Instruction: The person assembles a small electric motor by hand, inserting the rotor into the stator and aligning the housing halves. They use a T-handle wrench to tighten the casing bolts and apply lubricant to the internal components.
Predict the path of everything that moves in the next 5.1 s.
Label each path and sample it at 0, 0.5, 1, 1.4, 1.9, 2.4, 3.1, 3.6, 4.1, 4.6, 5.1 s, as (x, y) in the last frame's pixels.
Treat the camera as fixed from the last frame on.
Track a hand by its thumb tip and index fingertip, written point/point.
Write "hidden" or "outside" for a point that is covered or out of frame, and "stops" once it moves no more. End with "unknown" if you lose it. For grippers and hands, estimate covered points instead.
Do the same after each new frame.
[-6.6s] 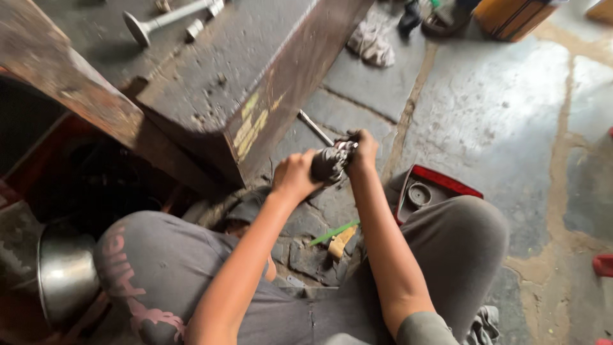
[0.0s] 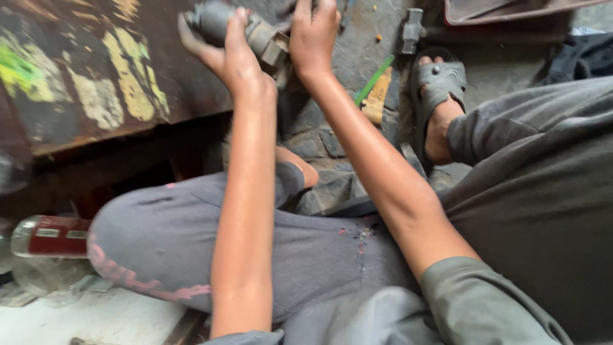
grey metal starter motor assembly: (247, 33) (271, 48) (289, 39) (283, 48) (282, 55) (269, 53) (265, 46) (271, 50) (267, 47) (280, 34) (274, 33)
left hand: (238, 12)/(185, 8) (238, 18)/(207, 22) (237, 21)/(221, 28) (247, 39)/(236, 44) (252, 49)/(235, 51) (247, 53)/(229, 53) (242, 44)/(219, 32) (243, 42)/(223, 48) (321, 65)/(208, 31) (326, 36)/(221, 3) (311, 43)/outside

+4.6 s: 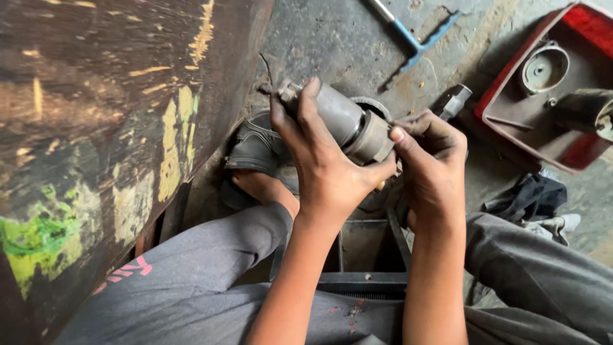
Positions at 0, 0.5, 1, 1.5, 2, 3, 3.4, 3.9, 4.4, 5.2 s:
grey metal starter motor assembly: (349, 125) (347, 128) (344, 136) (315, 157) (341, 133) (344, 110) (343, 111) (347, 108) (351, 111) (354, 105)
left hand: (396, 152)/(309, 82) (385, 162)/(312, 80) (343, 119)/(312, 96) (299, 151)/(277, 122) (330, 127)/(318, 92) (384, 148)/(321, 69) (382, 139)/(320, 81) (389, 144)/(324, 70) (347, 96)/(313, 43) (353, 96)/(324, 63)
right hand: (394, 132)/(399, 135) (387, 139)/(390, 129) (384, 138)/(383, 131) (366, 157)/(362, 158) (382, 141)/(383, 136) (396, 112)/(384, 104) (392, 111)/(383, 105) (391, 110)/(387, 96) (368, 129)/(385, 101) (345, 136)/(381, 91)

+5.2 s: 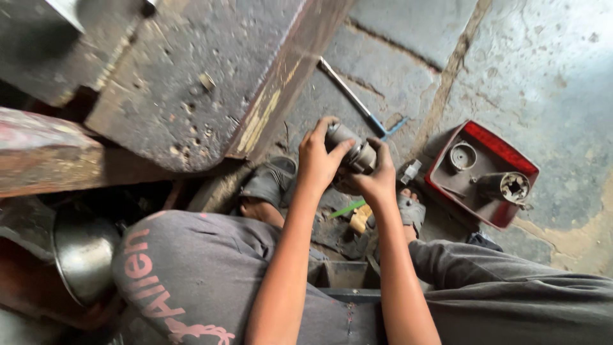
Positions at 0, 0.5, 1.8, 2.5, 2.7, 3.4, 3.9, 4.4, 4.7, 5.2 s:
grey metal starter motor assembly: (351, 149) (348, 157) (341, 154) (346, 157) (345, 152) (351, 157) (352, 155) (344, 162) (341, 160) (340, 159)
left hand: (352, 140)/(336, 119) (351, 144)/(334, 125) (367, 171)/(326, 133) (344, 143)/(332, 131) (368, 172)/(333, 128) (372, 165)/(333, 125) (372, 166)/(334, 126) (362, 172)/(328, 132) (359, 171)/(326, 131) (359, 168)/(326, 130)
right hand: (342, 173)/(367, 146) (346, 174)/(366, 150) (353, 179)/(361, 146) (351, 185)/(361, 149) (351, 183)/(362, 148) (376, 169)/(375, 153) (379, 168)/(381, 160) (367, 162)/(367, 165) (366, 152)/(365, 170) (362, 150)/(360, 168)

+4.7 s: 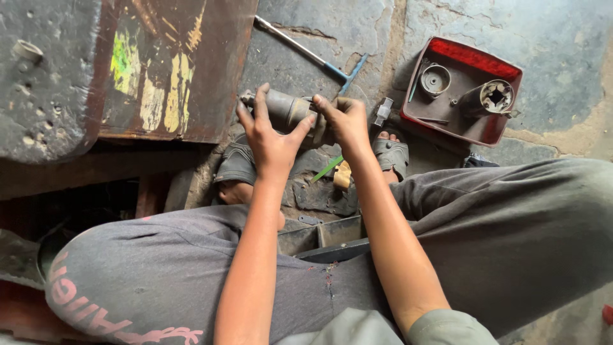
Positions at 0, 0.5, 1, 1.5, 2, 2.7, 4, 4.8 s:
blue-handled T wrench: (308, 54) (308, 54) (308, 54) (308, 54) (308, 54) (310, 56) (418, 54) (421, 107)
left hand: (312, 118)/(264, 85) (311, 115)/(264, 83) (306, 117)/(263, 84) (306, 117)/(264, 84) (307, 116)/(264, 84) (306, 121)/(262, 86) (305, 95)/(264, 66) (307, 98)/(268, 71)
right hand: (318, 97)/(324, 117) (315, 97)/(320, 117) (311, 92)/(316, 116) (313, 91)/(318, 120) (312, 97)/(321, 123) (347, 87)/(343, 68) (504, 31)/(496, 42) (508, 109)/(510, 116)

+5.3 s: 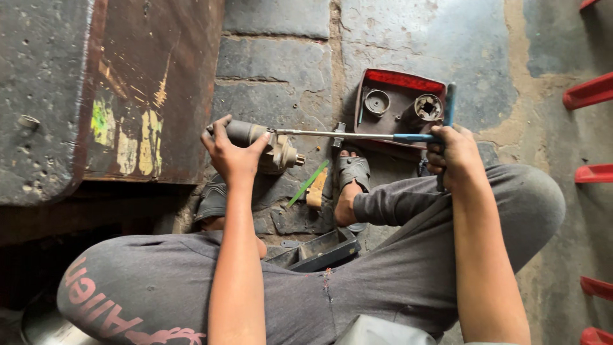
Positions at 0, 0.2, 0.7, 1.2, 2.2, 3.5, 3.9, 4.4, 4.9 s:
blue-handled T wrench: (366, 136) (367, 136) (358, 140) (353, 133) (350, 130) (348, 127) (343, 133) (345, 137) (346, 139)
right hand: (435, 128)/(437, 134) (436, 129)/(434, 134) (421, 135)/(419, 141) (418, 130)/(414, 128) (410, 144)/(405, 123) (419, 127)/(414, 116) (382, 133)/(380, 127) (378, 123)/(374, 126) (378, 125)/(367, 134)

